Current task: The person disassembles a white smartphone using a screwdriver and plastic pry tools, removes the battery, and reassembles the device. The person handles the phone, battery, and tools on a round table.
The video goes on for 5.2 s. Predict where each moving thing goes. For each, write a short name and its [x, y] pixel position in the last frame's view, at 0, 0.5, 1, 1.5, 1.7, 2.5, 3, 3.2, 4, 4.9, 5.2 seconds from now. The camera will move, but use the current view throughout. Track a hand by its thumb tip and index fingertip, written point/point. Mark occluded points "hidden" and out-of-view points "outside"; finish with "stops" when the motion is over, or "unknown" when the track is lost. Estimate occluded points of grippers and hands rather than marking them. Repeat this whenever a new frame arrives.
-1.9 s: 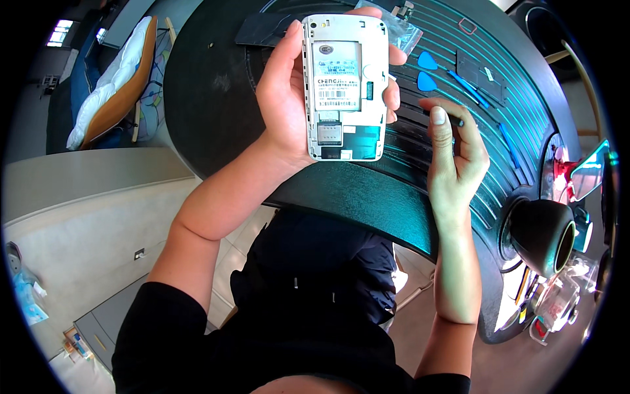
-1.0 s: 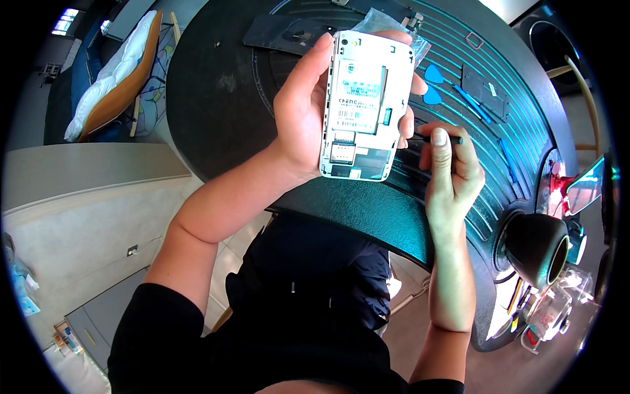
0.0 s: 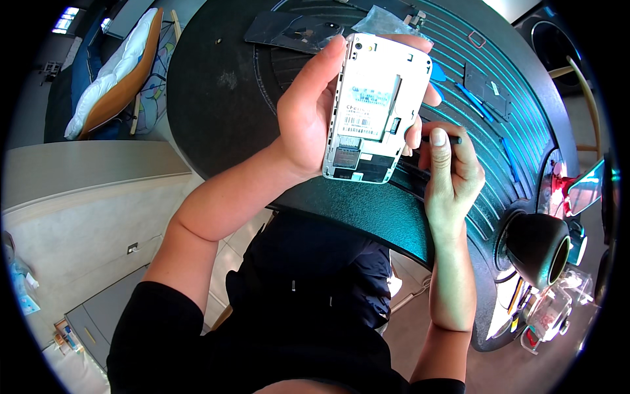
white smartphone: [375, 108] [384, 128] [371, 107] [368, 106] [372, 106] [386, 117] [388, 119] [389, 119] [390, 116] [396, 108] [396, 108]
thin black screwdriver: [438, 140] [420, 149] [448, 142] [393, 180] [397, 182] [397, 208] [397, 211] [397, 211] [397, 200] [423, 195] [423, 194]
left hand: [323, 30]/[426, 46] [373, 57]/[428, 81] [342, 38]/[409, 54] [337, 50]/[395, 60] [340, 46]/[400, 58] [344, 39]/[430, 63] [351, 41]/[438, 67] [355, 45]/[440, 66] [346, 40]/[434, 57] [384, 60]/[392, 38] [385, 60]/[391, 37]
right hand: [431, 131]/[422, 132] [438, 140]/[421, 137] [423, 139]/[428, 122] [358, 175]/[361, 137] [360, 174]/[365, 136] [363, 183]/[367, 153] unknown

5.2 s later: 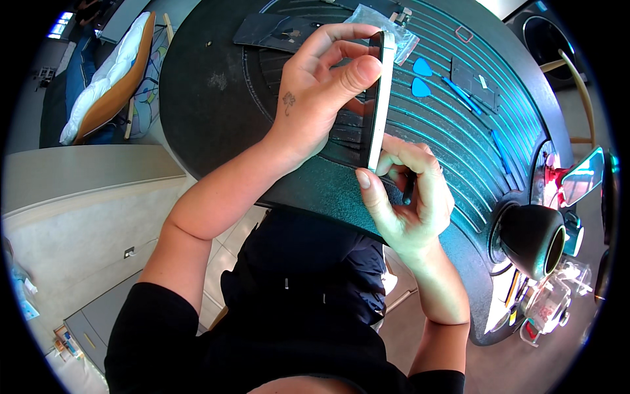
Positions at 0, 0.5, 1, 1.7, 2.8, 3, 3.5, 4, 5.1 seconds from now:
white smartphone: [379, 101] [382, 82] [393, 102] [411, 143] [403, 126] [408, 102] [428, 103] [425, 104] [417, 113]
thin black screwdriver: [409, 185] [418, 174] [419, 168] hidden hidden hidden [478, 141] [476, 142] [463, 147]
left hand: [364, 55]/[373, 33] [395, 137]/[356, 17] [397, 152]/[375, 36] [412, 164]/[421, 96] [396, 164]/[398, 67] [402, 133]/[399, 48] [399, 103]/[404, 94] [406, 136]/[410, 115] [388, 117]/[407, 124]
right hand: [355, 169]/[385, 136] [386, 146]/[400, 129] [393, 143]/[403, 126] [391, 147]/[404, 123] [390, 150]/[403, 132] [396, 140]/[413, 135] [462, 109]/[443, 116] [457, 106]/[439, 115] [458, 107]/[432, 120]

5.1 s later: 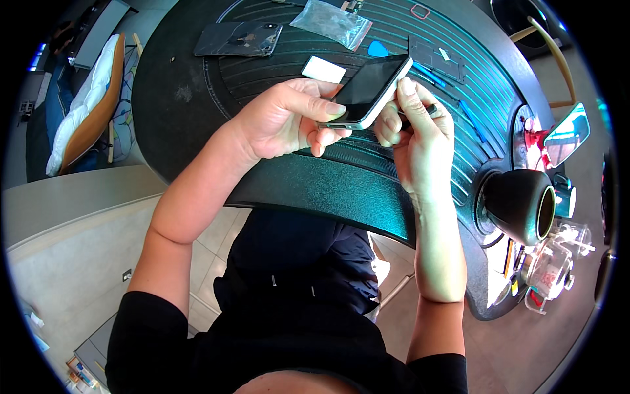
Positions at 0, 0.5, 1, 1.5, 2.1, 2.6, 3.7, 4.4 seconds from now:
white smartphone: [368, 93] [375, 95] [376, 97] [309, 49] [313, 56] [314, 56] [301, 52] [302, 55]
thin black screwdriver: [417, 116] [422, 121] [425, 126] [385, 120] [353, 118] [367, 125] stops
blue and black screwdriver: [432, 75] [432, 75] [432, 75] [432, 75] [432, 75] [432, 75] [460, 66] [472, 72]
left hand: [337, 101]/[363, 105] [341, 117]/[365, 108] [344, 121]/[371, 93] [312, 63]/[340, 49] [318, 66]/[340, 54] [321, 71]/[333, 54] [305, 55]/[325, 50] [307, 57]/[326, 55]
right hand: [410, 79]/[385, 97] [412, 88]/[384, 103] [393, 98]/[380, 113] [365, 103]/[371, 89] [346, 120]/[348, 107] [425, 85]/[429, 70] [443, 80]/[443, 74] [444, 76]/[449, 70]

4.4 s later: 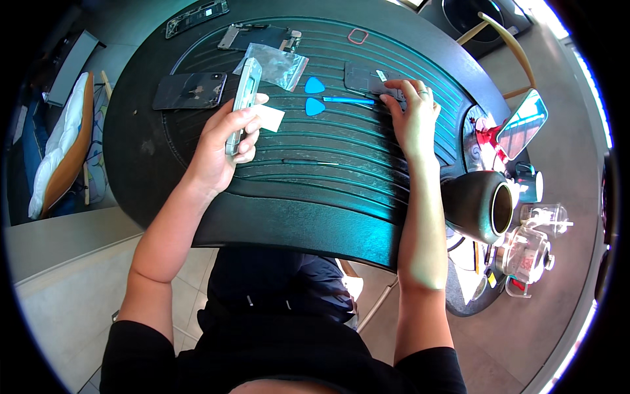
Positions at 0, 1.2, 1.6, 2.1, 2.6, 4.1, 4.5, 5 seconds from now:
white smartphone: [243, 105] [231, 103] [267, 118] [268, 122] [268, 129] [264, 125] [268, 127] [270, 133]
blue and black screwdriver: [393, 99] [313, 140] [308, 163] [287, 176] [257, 187] [263, 188] [267, 187] [272, 182]
left hand: [246, 109]/[266, 100] [187, 86]/[282, 93] [217, 96]/[300, 94] [217, 101]/[301, 97] [228, 106]/[299, 108] [220, 106]/[286, 97] [229, 111]/[290, 104] [221, 103]/[298, 108]
right hand: [384, 97]/[388, 91] [328, 143]/[324, 135] [327, 174]/[340, 158] [308, 187]/[325, 173] [277, 213]/[283, 196] [276, 210]/[285, 182] [288, 214]/[278, 184] [296, 196]/[294, 179]

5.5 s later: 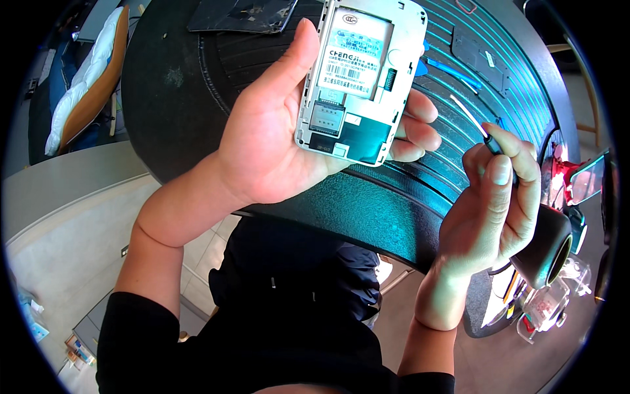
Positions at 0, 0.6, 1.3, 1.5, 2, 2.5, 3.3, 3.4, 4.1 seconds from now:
white smartphone: [360, 77] [368, 83] [372, 78] [376, 83] [379, 89] stops
blue and black screwdriver: [493, 146] [484, 146] [471, 141] [469, 143] [466, 143] [463, 143] [460, 144] [460, 143] [454, 144]
left hand: [295, 18]/[406, 51] [290, 16]/[410, 50] [293, 17]/[414, 62] [299, 25]/[414, 67] [305, 26]/[418, 71] [302, 25]/[419, 77] [305, 27]/[421, 74] [302, 26]/[421, 73] [315, 35]/[417, 77]
right hand: [497, 155]/[489, 124] [488, 155]/[481, 126] [467, 147]/[467, 128] [462, 150]/[465, 129] [469, 153]/[463, 131] [460, 150]/[463, 129] [457, 150]/[460, 131] [456, 151]/[460, 130] [450, 150]/[455, 129]

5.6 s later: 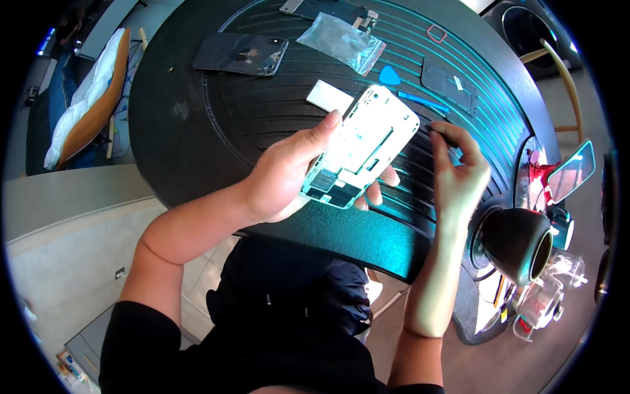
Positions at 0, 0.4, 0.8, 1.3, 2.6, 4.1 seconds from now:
white smartphone: [360, 147] [364, 148] [367, 161] [374, 155] [362, 180] [348, 144]
blue and black screwdriver: [445, 138] hidden hidden hidden [410, 132] hidden
left hand: [328, 104]/[389, 133] [339, 112]/[388, 141] [357, 143]/[381, 169] [365, 155]/[381, 158] [368, 159]/[368, 188] [347, 114]/[370, 135]
right hand: [439, 136]/[440, 126] [427, 123]/[432, 112] [412, 147]/[410, 122] [417, 159]/[408, 132] [412, 161]/[410, 155] [478, 21]/[474, 36]

